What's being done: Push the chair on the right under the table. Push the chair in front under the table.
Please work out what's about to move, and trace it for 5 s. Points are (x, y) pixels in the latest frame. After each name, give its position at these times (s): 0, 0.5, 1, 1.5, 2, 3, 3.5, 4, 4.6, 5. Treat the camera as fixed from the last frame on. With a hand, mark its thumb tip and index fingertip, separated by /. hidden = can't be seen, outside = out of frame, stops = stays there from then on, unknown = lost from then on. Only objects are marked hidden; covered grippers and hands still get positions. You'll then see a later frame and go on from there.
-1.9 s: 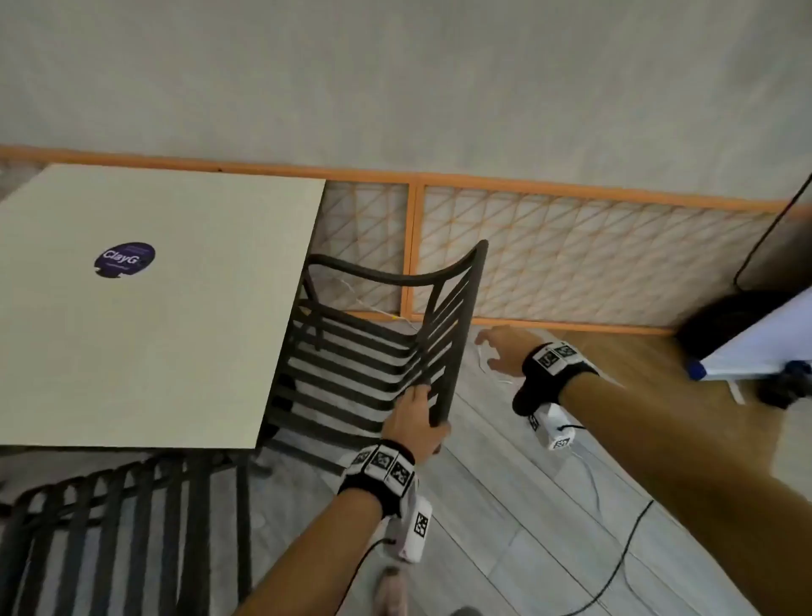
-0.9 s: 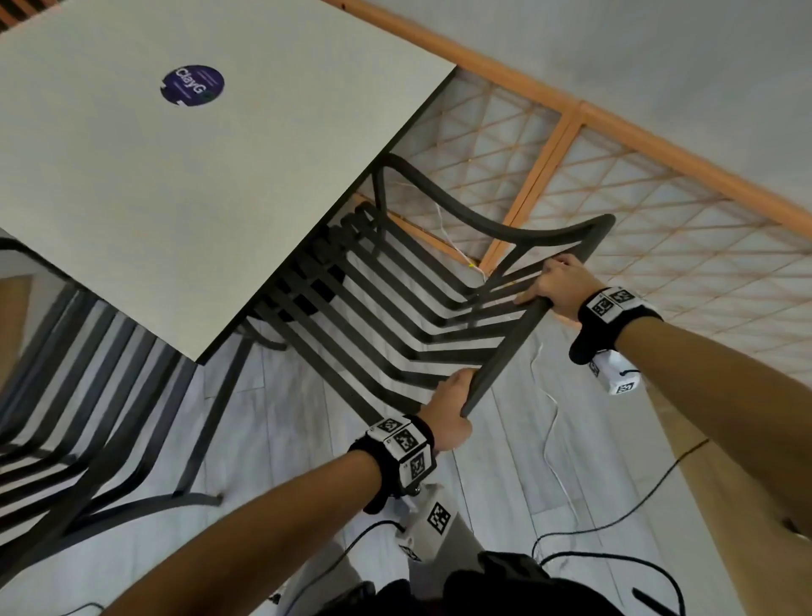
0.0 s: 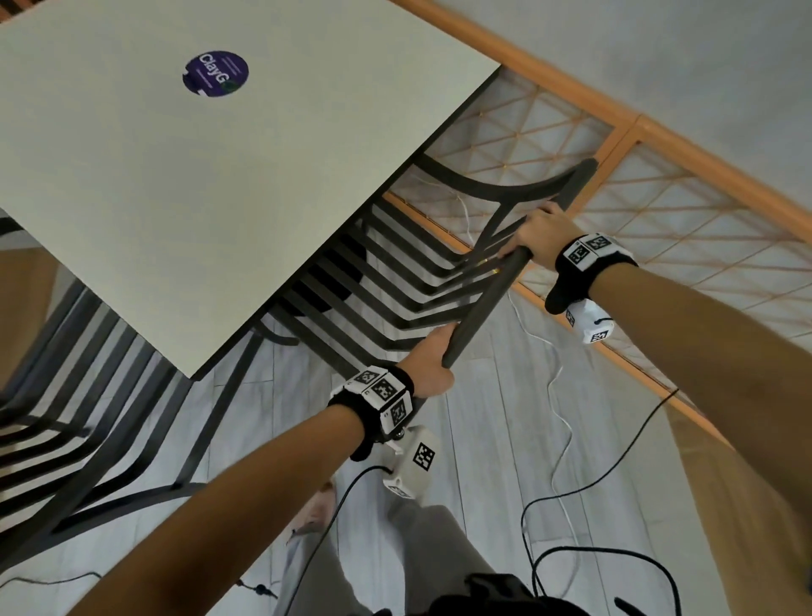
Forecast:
dark slatted armchair: (425, 282) (419, 286) (92, 380) stops
dark slatted armchair: (82, 413) (82, 413) (82, 413) (82, 413) outside outside outside outside outside outside
left hand: (447, 378)/(462, 330) (446, 380)/(458, 323) (213, 580)/(244, 545) outside outside outside outside outside outside outside
right hand: (515, 251)/(499, 252) (514, 260)/(497, 256) (292, 375)/(280, 380) outside outside outside outside outside outside outside

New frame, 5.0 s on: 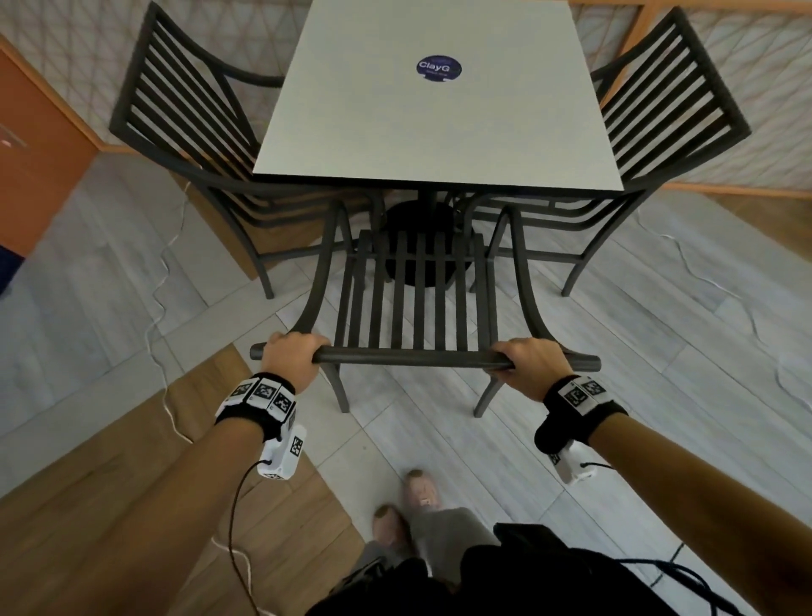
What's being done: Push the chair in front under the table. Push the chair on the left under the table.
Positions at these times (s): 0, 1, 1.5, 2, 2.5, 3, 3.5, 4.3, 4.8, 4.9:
dark slatted armchair: (416, 305) (152, 47) stops
dark slatted armchair: (235, 159) (235, 159) (235, 159) (202, 111) (159, 50) (158, 42) (183, 36) (188, 28) (201, 60) (206, 65)

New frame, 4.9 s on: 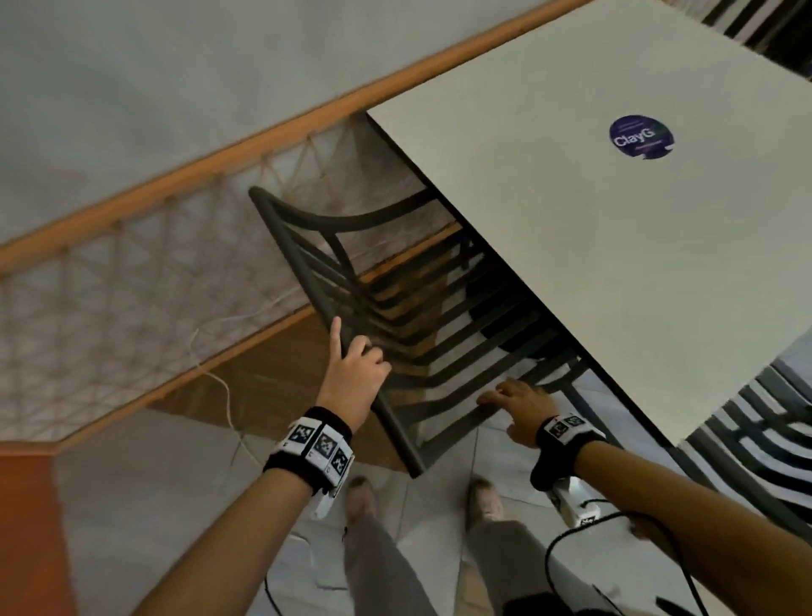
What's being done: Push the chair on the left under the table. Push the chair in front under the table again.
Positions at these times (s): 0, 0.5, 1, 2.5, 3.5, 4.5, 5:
dark slatted armchair: (761, 438) (761, 438) (761, 438) outside outside outside outside
dark slatted armchair: (412, 324) (414, 314) (426, 318) (471, 354) stops
left hand: (370, 390)/(384, 375) (382, 400)/(394, 394) (393, 409)/(405, 404) (809, 533)/(758, 507) (772, 502)/(711, 480) (809, 509)/(745, 507) outside
right hand: (514, 424)/(480, 397) (486, 396)/(478, 406) (492, 400)/(486, 405) outside outside outside outside

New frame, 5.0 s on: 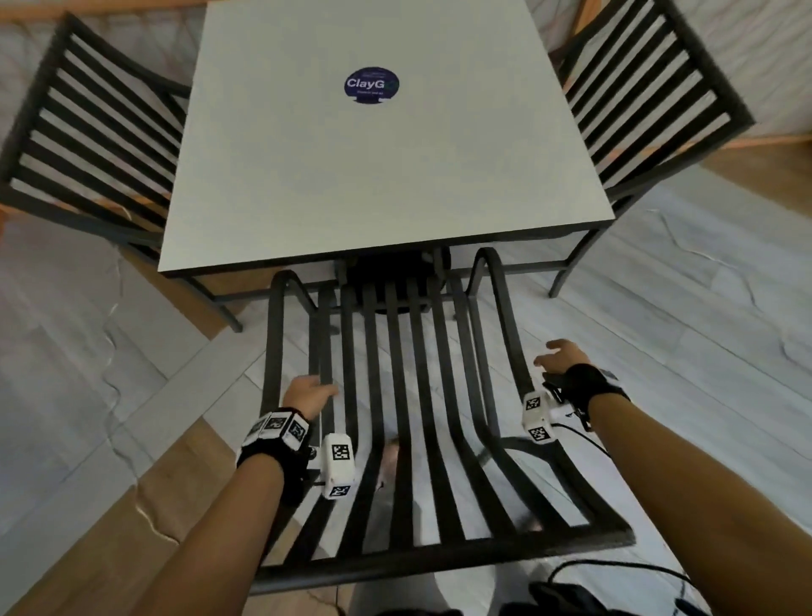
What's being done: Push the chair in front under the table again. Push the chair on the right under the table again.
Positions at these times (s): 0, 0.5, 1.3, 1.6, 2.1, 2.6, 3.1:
dark slatted armchair: (628, 140) (628, 140) (642, 104) (600, 118) (586, 123) (594, 129) (596, 125)
left hand: (332, 393)/(332, 394) (521, 371)/(509, 353) (713, 151)/(704, 140) (649, 174)/(635, 166) (628, 185)/(635, 178) (640, 185)/(643, 179) (639, 193)/(632, 176)
right hand: (535, 364)/(548, 349) (752, 321)/(752, 301) (788, 90)/(788, 65) (716, 113)/(724, 73) (710, 94)/(726, 46) (724, 98)/(739, 51) (731, 108)/(743, 60)

